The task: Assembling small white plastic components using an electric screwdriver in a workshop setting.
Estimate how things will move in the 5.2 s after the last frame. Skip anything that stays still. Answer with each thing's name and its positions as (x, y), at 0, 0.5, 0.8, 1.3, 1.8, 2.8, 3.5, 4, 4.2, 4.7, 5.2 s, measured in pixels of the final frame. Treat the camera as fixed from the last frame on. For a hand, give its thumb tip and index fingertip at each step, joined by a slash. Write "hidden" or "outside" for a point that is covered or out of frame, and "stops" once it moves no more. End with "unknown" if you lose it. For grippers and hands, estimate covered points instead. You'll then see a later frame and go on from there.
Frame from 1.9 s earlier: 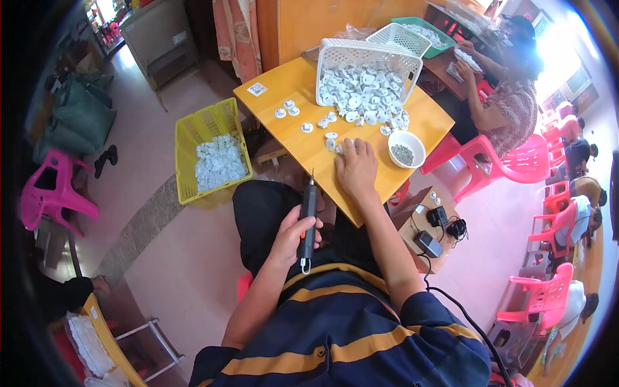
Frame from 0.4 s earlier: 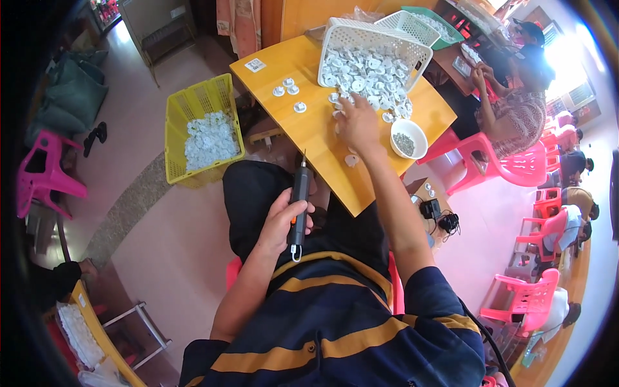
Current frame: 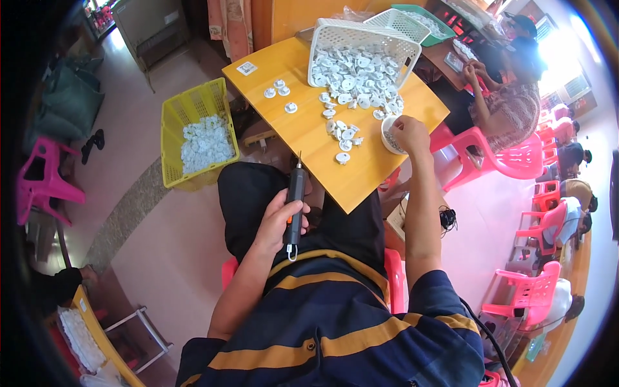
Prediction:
black electric screwdriver: (295, 206) (295, 206) (297, 205) (307, 211) (315, 215) (314, 221) (309, 213) stops
left hand: (299, 202)/(302, 196) (299, 203)/(303, 195) (301, 204)/(305, 195) (314, 216)/(316, 195) (322, 226)/(325, 201) (314, 221)/(326, 209) (312, 213)/(319, 197) (314, 213)/(319, 198) stops
right hand: (393, 127)/(395, 125) (387, 131)/(389, 131) (397, 120)/(398, 120) (353, 153)/(353, 150) (345, 162)/(344, 157) (349, 163)/(345, 157) (347, 152)/(350, 150) (344, 153)/(346, 152) (344, 150)/(344, 146) (336, 159)/(336, 149) (335, 159)/(335, 150)

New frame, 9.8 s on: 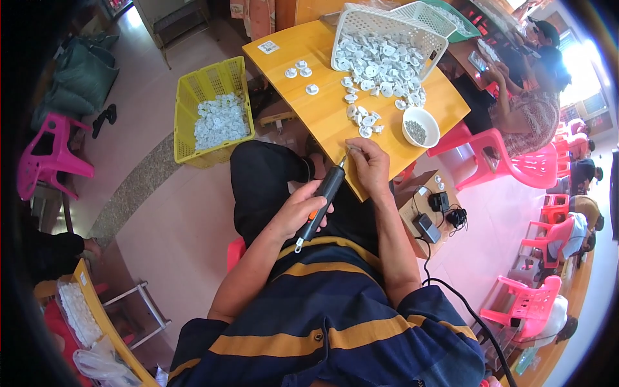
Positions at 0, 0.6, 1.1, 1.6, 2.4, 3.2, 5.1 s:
black electric screwdriver: (321, 203) (322, 203) (321, 203) (322, 202) (321, 199) (302, 185) (309, 189)
round white plastic component: (352, 148) (351, 149) (349, 149) (349, 149) (355, 143) (321, 96) (318, 73)
left hand: (324, 201)/(332, 186) (325, 200)/(333, 187) (326, 201)/(332, 186) (326, 200)/(333, 186) (318, 193)/(333, 183) (298, 178)/(308, 169) (308, 186)/(318, 176)
right hand: (352, 150)/(350, 142) (352, 150)/(350, 142) (352, 151)/(349, 142) (351, 152)/(349, 142) (354, 145)/(352, 137) (319, 108)/(314, 101) (408, 123)/(414, 125)

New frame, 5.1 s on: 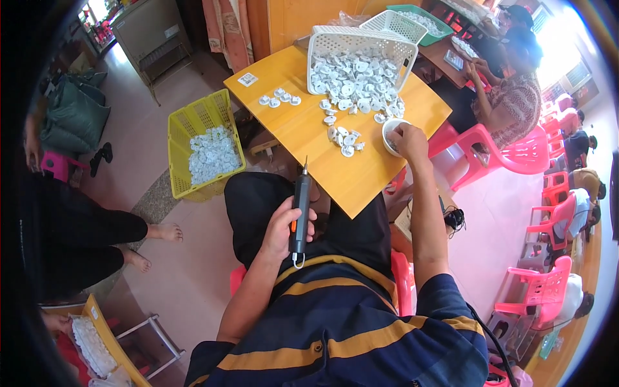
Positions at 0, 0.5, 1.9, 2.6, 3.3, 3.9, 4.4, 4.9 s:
black electric screwdriver: (300, 213) (303, 214) (312, 220) (313, 223) (311, 219) stops
left hand: (298, 210)/(307, 199) (301, 211)/(310, 202) (316, 223)/(319, 203) (318, 226)/(322, 206) (315, 221)/(320, 202) (315, 221)/(320, 202) stops
right hand: (390, 135)/(397, 135) (391, 133)/(394, 131) (331, 160)/(331, 158) (334, 165)/(334, 162) (334, 162)/(334, 151) (349, 153)/(351, 147) (355, 149)/(351, 142) (334, 157)/(334, 146)

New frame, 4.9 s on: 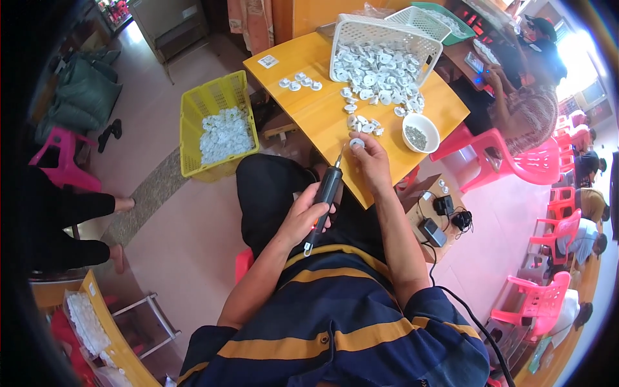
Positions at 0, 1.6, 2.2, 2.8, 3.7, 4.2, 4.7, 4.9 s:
round white plastic component: (357, 144) (349, 149) (348, 154) (347, 154) (346, 154) (347, 154) (353, 155) (354, 150)
right hand: (352, 146)/(352, 135) (347, 151)/(346, 143) (348, 154)/(347, 148) (348, 155)/(346, 147) (348, 155)/(347, 149) (348, 155)/(347, 148) (354, 155)/(352, 149) (354, 151)/(352, 144)

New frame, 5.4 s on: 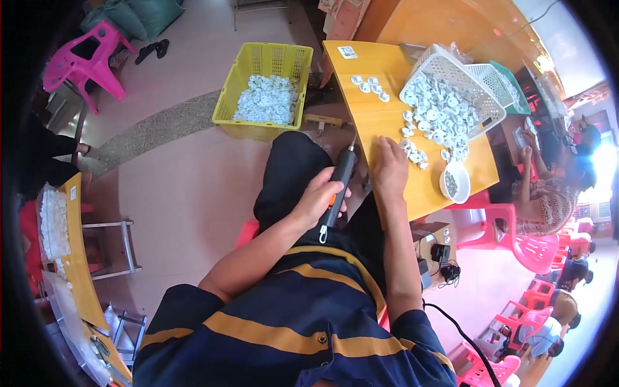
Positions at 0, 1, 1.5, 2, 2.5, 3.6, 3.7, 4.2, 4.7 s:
black electric screwdriver: (338, 189) (338, 192) (338, 192) (338, 195) (339, 195) (340, 197) (340, 198) (349, 204) (355, 215)
round white plastic component: (391, 158) (383, 133) (383, 133) (394, 90) stops
left hand: (340, 184)/(347, 175) (341, 187)/(348, 179) (342, 187)/(349, 179) (342, 189)/(348, 181) (342, 190)/(348, 181) (343, 193)/(349, 185) (344, 193)/(349, 186) (352, 205)/(359, 190) (359, 218)/(368, 201)
right hand: (382, 153)/(382, 140) (381, 143)/(377, 137) (382, 144)/(380, 140) (390, 152)/(391, 136) (452, 176)/(455, 176) (446, 173)/(447, 172) (452, 172)/(453, 171) (418, 167)/(419, 163) (400, 171)/(401, 167)

